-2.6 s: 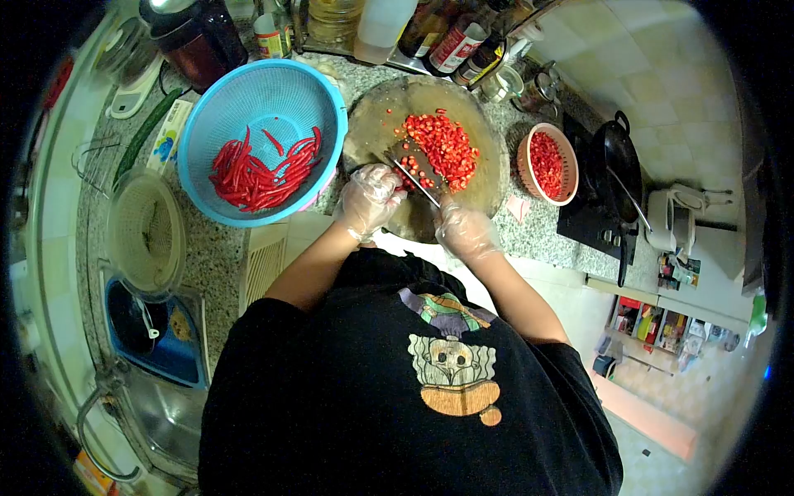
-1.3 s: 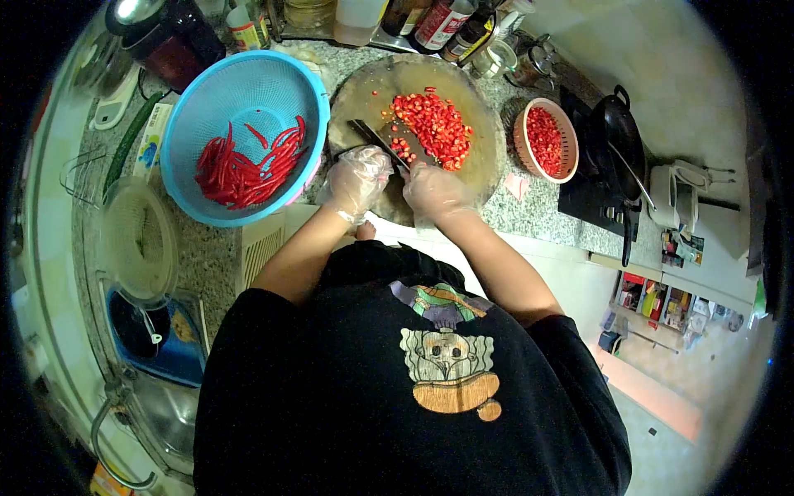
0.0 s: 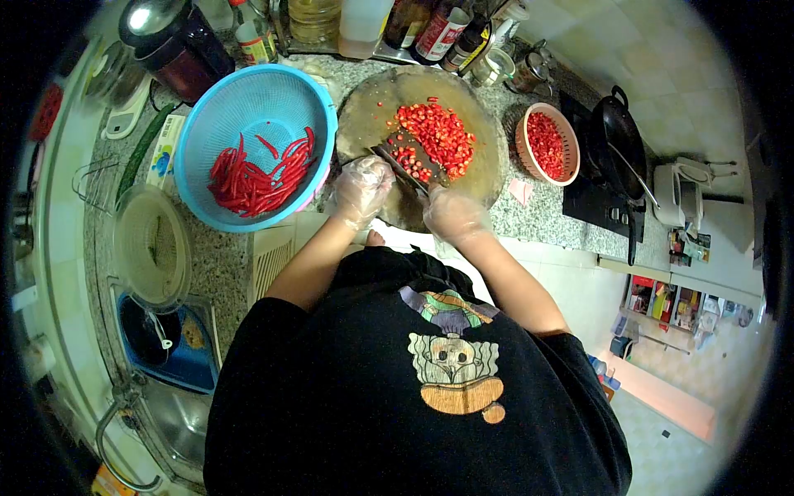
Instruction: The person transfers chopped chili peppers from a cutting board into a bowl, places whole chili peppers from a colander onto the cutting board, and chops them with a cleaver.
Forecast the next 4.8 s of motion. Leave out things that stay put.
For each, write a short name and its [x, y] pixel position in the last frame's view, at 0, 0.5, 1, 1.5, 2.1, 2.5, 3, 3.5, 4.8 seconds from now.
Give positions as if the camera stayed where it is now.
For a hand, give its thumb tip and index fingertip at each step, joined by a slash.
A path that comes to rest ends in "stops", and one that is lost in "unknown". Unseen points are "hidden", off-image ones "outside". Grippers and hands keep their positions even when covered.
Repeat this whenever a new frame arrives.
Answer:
steel cleaver: [403, 170] [400, 162] [389, 167] [498, 169] [464, 155] [449, 163] [505, 141] [568, 161] [560, 183]
pile of chopped red chili: [438, 136] [438, 136] [438, 136] [438, 136] [449, 135] [444, 134] [501, 118] [560, 144] hidden
left hand: [388, 178]/[387, 173] [377, 174]/[376, 171] [380, 180]/[379, 176] [406, 159]/[405, 154] [461, 165]/[462, 119] [462, 151]/[465, 131] [515, 134]/[520, 115] [573, 144]/[570, 132] [514, 125]/[506, 126]
right hand: [434, 203]/[437, 203] [421, 194]/[432, 198] [417, 195]/[423, 197] [495, 189]/[496, 193] [456, 177]/[447, 184] [435, 180]/[427, 178] [498, 148]/[486, 155] [569, 170]/[564, 170] [554, 213]/[553, 214]

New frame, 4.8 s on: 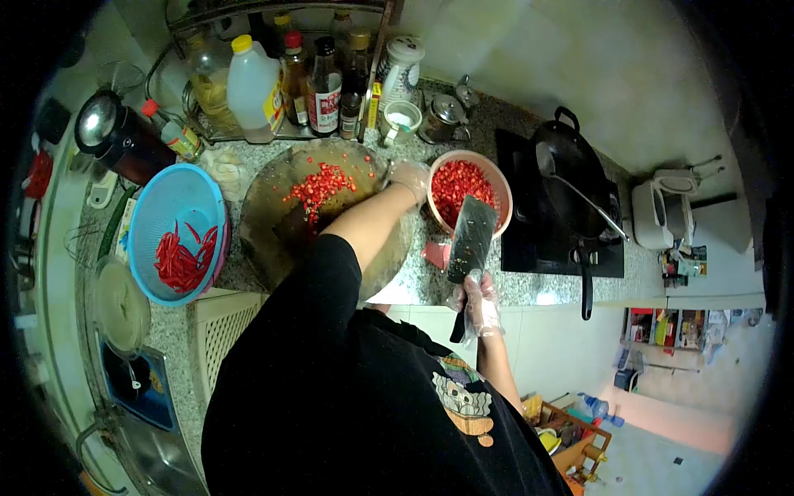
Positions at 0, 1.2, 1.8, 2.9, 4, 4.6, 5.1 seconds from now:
steel cleaver: [471, 242] [364, 184] [342, 196] [518, 223] [356, 224] [361, 230] [365, 226]
small pile of chopped red chili: [321, 188] [320, 197] [334, 200] [483, 202] hidden hidden hidden
bunch of whole red chilies: hidden hidden hidden hidden [174, 251] [149, 230] [332, 216]
left hand: [427, 182]/[421, 183] [327, 209]/[304, 153] [349, 204]/[330, 171] [490, 164]/[481, 175] [172, 252]/[168, 252] [149, 220]/[150, 229] [329, 225]/[324, 214]
right hand: [464, 277]/[466, 278] [381, 215]/[383, 216] [340, 234]/[339, 239] [510, 255]/[509, 255] [379, 261]/[377, 256] [381, 264]/[383, 265] [383, 270]/[382, 248]

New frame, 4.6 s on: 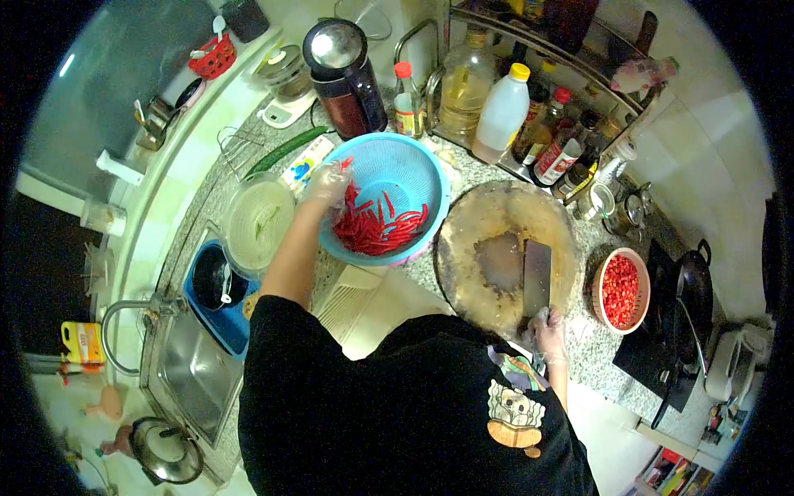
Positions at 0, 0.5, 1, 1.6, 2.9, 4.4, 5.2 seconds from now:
bunch of whole red chilies: [341, 177] [522, 257] [514, 265] [508, 264] [511, 265] [517, 260] [510, 259]
left hand: [352, 169]/[344, 177] [523, 265]/[523, 254] [511, 276]/[516, 250] [497, 252]/[497, 243] [397, 227]/[409, 211] [523, 270]/[522, 246] [504, 256]/[509, 244]
right hand: [539, 316]/[540, 317] [547, 322]/[550, 304] [542, 313]/[544, 294] [550, 312]/[555, 292] [541, 315]/[544, 302] stops

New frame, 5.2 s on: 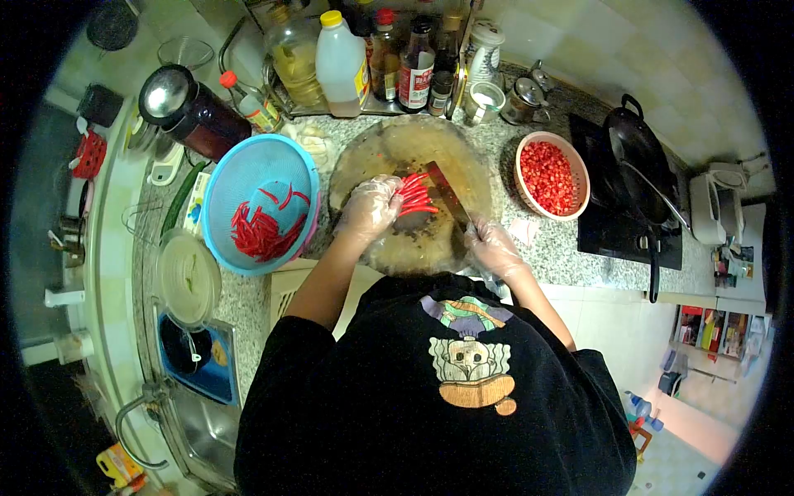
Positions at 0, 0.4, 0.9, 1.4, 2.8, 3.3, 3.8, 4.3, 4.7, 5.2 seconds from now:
steel cleaver: [448, 196] [445, 196] [438, 191] [430, 192] [430, 182] [430, 180] [428, 178] [429, 188] [421, 174] [427, 195]
left hand: [398, 197]/[399, 183] [414, 209]/[408, 177] [411, 213]/[412, 196] stops
right hand: [468, 235]/[463, 218] [466, 230]/[465, 213] [462, 230]/[460, 216] [460, 233]/[461, 227] [458, 202]/[467, 213] [451, 203]/[461, 215] [450, 201]/[458, 213] [456, 216]/[469, 225] [442, 196]/[458, 211] [449, 217]/[469, 233]

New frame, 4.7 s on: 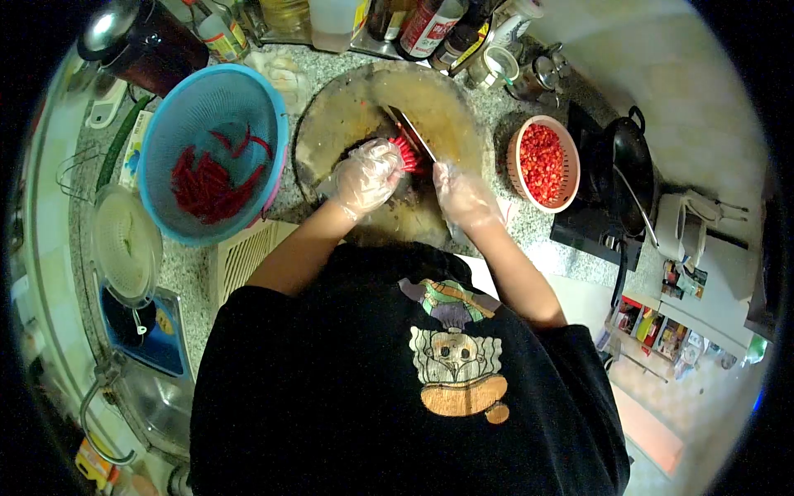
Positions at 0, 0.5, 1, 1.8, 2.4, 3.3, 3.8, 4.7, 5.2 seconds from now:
steel cleaver: [413, 135] [418, 161] [416, 142] [394, 140] [411, 160] [399, 137] [407, 156] [391, 137] [405, 152]
right hand: [436, 166]/[446, 183] [442, 194]/[457, 211] [438, 172]/[446, 182] [420, 168]/[430, 175] [436, 190]/[448, 200] [419, 158]/[434, 183] [432, 184]/[446, 201] [416, 154]/[430, 176] [431, 180]/[444, 198]

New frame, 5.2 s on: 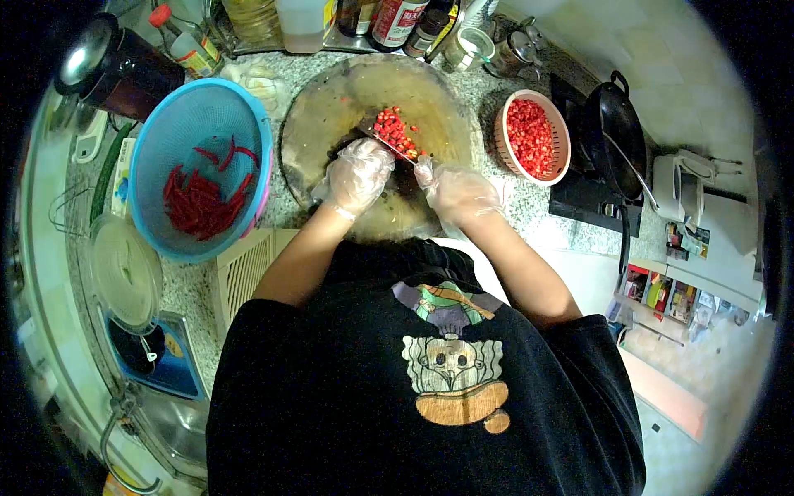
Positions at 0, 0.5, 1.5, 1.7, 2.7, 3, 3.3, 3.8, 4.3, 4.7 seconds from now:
steel cleaver: [390, 143] [379, 135] [386, 143] [382, 141] [385, 146] [380, 143] [375, 128] [398, 137] [384, 149] [368, 139]
right hand: [420, 167]/[436, 184] [405, 151]/[425, 175] [417, 163]/[432, 184] [411, 162]/[427, 184] [414, 168]/[430, 188] [404, 160]/[426, 186] [394, 146]/[416, 168] [420, 162]/[439, 178] [425, 182]/[433, 189] [396, 158]/[413, 178]

